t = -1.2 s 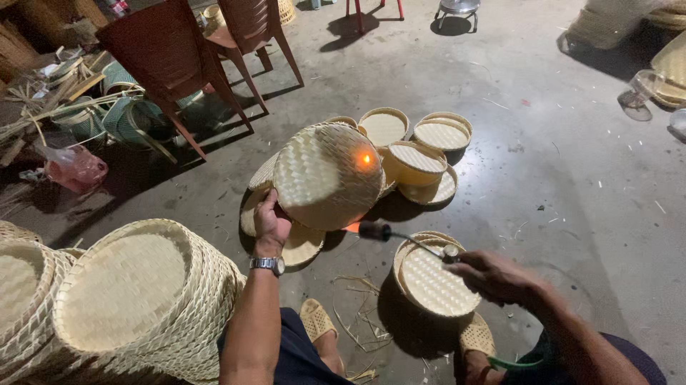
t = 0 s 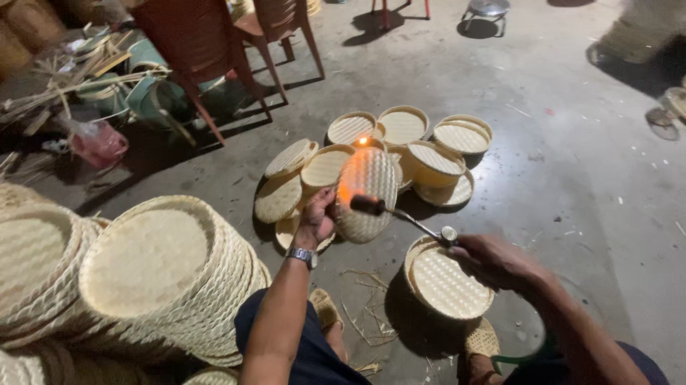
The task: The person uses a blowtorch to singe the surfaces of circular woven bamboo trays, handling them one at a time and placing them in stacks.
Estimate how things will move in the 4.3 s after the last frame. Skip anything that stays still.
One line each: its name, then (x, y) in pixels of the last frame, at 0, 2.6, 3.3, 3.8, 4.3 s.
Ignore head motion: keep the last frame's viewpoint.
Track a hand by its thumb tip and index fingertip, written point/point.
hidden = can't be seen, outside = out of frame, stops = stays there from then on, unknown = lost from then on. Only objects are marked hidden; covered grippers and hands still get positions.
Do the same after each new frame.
gas blowtorch: (424, 228) hidden (510, 196) (541, 213) (534, 214)
round woven bamboo tray: (366, 195) outside outside (219, 384) (219, 384)
left hand: (333, 185)/(343, 182) outside outside (443, 286)/(437, 285) (444, 305)/(441, 315)

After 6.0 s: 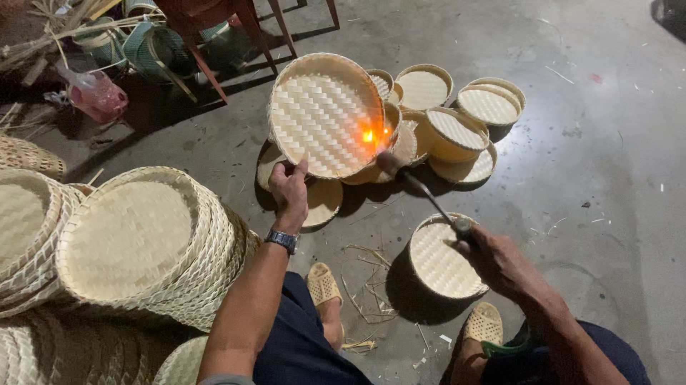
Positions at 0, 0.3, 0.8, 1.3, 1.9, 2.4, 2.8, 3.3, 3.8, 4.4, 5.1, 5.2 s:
gas blowtorch: (435, 204) (434, 208) (452, 200) (465, 201) (470, 194) (466, 194) (448, 170) (451, 171) (534, 161) (531, 176) (520, 180) (490, 190)
round woven bamboo tray: (326, 115) (328, 116) (340, 128) (352, 146) (359, 162) (362, 172) (368, 174) (374, 163) (416, 149) (436, 233) (412, 219) (403, 194)
left hand: (305, 160)/(302, 163) (303, 159)/(301, 159) (306, 157)/(304, 154) (310, 159)/(306, 163) (318, 162)/(313, 164) (325, 162)/(319, 160) (329, 162)/(323, 158) (330, 162)/(331, 158) (372, 193)/(370, 189) (359, 180)/(371, 176) (368, 186)/(373, 181) (355, 174)/(362, 170)
right hand: (457, 243)/(453, 243) (459, 240)/(459, 245) (474, 234)/(475, 240) (487, 233)/(487, 241) (488, 226)/(488, 237) (480, 217)/(480, 227) (464, 201)/(458, 205) (464, 209)/(459, 208) (499, 194)/(498, 202) (508, 228)/(516, 224) (519, 218)/(509, 219) (503, 229)/(491, 232)

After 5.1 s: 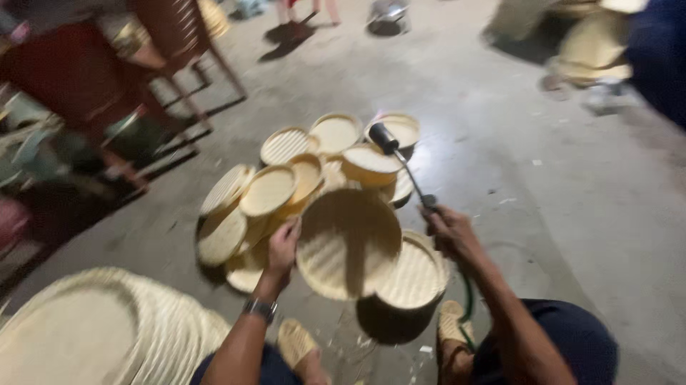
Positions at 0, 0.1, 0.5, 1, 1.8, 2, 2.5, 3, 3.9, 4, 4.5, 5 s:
gas blowtorch: (415, 183) (395, 198) (349, 252) (353, 251) (369, 200) (363, 245) (370, 187) (364, 175) (347, 207) (345, 230) (357, 202) (441, 193)
round woven bamboo tray: (348, 244) (333, 223) (273, 188) (248, 183) (262, 187) (257, 184) (266, 187) (274, 188) (276, 191) (278, 191) (301, 215) (298, 247)
left hand: (298, 226)/(302, 220) (282, 218)/(289, 213) (222, 211)/(231, 207) (202, 221)/(204, 212) (210, 216)/(202, 218) (207, 218)/(207, 212) (212, 215)/(213, 207) (220, 210)/(228, 210) (227, 211)/(232, 208) (226, 209)/(229, 205) (251, 208)/(251, 204) (296, 229)/(302, 218)
right hand: (424, 214)/(419, 217) (414, 227)/(409, 233) (382, 272)/(382, 278) (387, 266)/(382, 269) (399, 225)/(394, 232) (394, 258)/(389, 265) (400, 214)/(395, 216) (389, 198)/(387, 205) (374, 238)/(374, 237) (378, 247)/(375, 247) (385, 232)/(379, 229) (455, 218)/(460, 240)

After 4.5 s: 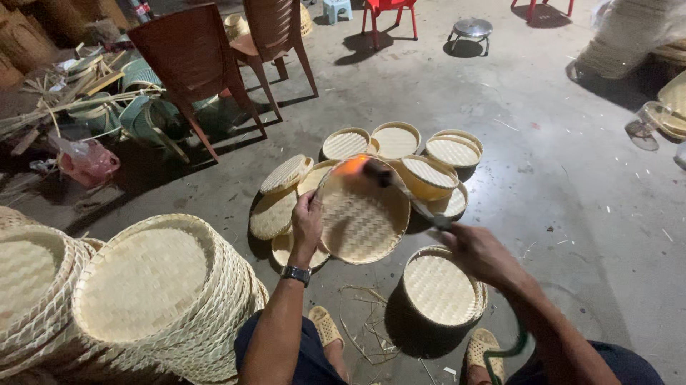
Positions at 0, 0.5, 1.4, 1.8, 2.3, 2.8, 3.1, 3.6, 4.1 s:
gas blowtorch: (421, 207) (507, 216) (454, 249) (440, 242) (436, 238) (410, 240) (408, 251) (441, 186) (451, 187)
round woven bamboo tray: (361, 210) (352, 239) (373, 237) (373, 225) (373, 213) (354, 201) (349, 194) (358, 196) (355, 190)
left hand: (319, 194)/(318, 191) (353, 222)/(361, 213) (350, 221)/(355, 217) (332, 213)/(338, 209) (329, 210)/(337, 204) (320, 203)/(326, 194) (311, 202)/(315, 192) (310, 201)/(313, 188) (306, 200)/(306, 186)
right hand: (445, 241)/(438, 237) (519, 243)/(519, 266) (483, 277)/(475, 283) (471, 271)/(460, 275) (469, 268)/(456, 269) (439, 268)/(430, 275) (437, 270)/(429, 274) (469, 211)/(470, 232) (475, 210)/(481, 229)

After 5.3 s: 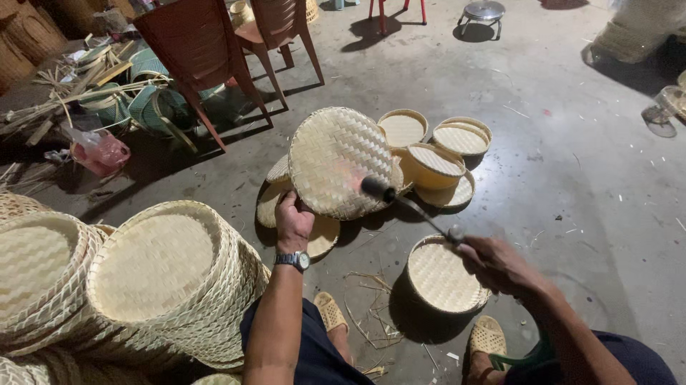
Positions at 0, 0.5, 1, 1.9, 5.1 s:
gas blowtorch: (429, 220) (442, 232) (423, 219) (404, 175) hidden
round woven bamboo tray: (340, 163) (337, 160) (357, 178) (341, 189) outside
left hand: (291, 183)/(296, 175) (285, 181)/(288, 171) (313, 182)/(317, 170) (318, 186)/(323, 177) (228, 361)/(212, 352)
right hand: (461, 247)/(451, 252) (474, 254)/(465, 261) (460, 243)/(451, 242) (429, 198)/(429, 210) (502, 223)/(499, 237)

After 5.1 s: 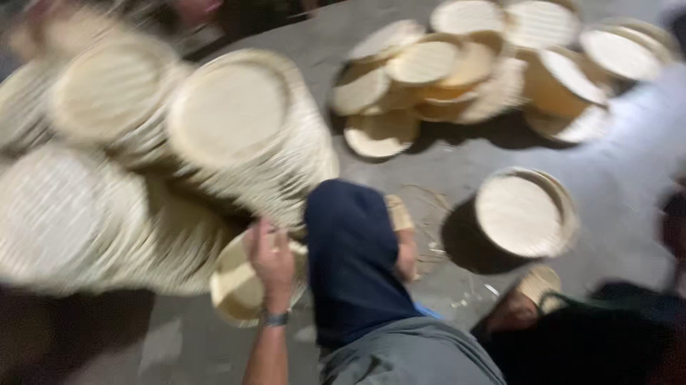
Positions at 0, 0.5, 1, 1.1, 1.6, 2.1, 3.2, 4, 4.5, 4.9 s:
gas blowtorch: hidden outside outside outside (677, 168) (514, 185) (573, 175) (581, 163) (588, 146) (584, 139)
round woven bamboo tray: (520, 214) (520, 214) (531, 222) (532, 221) (483, 139) (407, 92) (431, 95) (433, 117) (440, 133) (456, 138)
left hand: (282, 226)/(270, 214) (498, 210)/(486, 205) (513, 228)/(492, 222) (514, 229)/(496, 225) (461, 163)/(452, 159) (390, 141)/(380, 139) (387, 127)/(388, 126) (381, 119)/(379, 118) (390, 128)/(388, 116) (409, 133)/(404, 133)
right hand: (669, 169)/(648, 187) outside outside outside (673, 211)/(671, 223) (539, 226)/(547, 229) (585, 217)/(585, 223) (598, 203)/(591, 205) (599, 187)/(598, 197) (590, 183)/(588, 194)

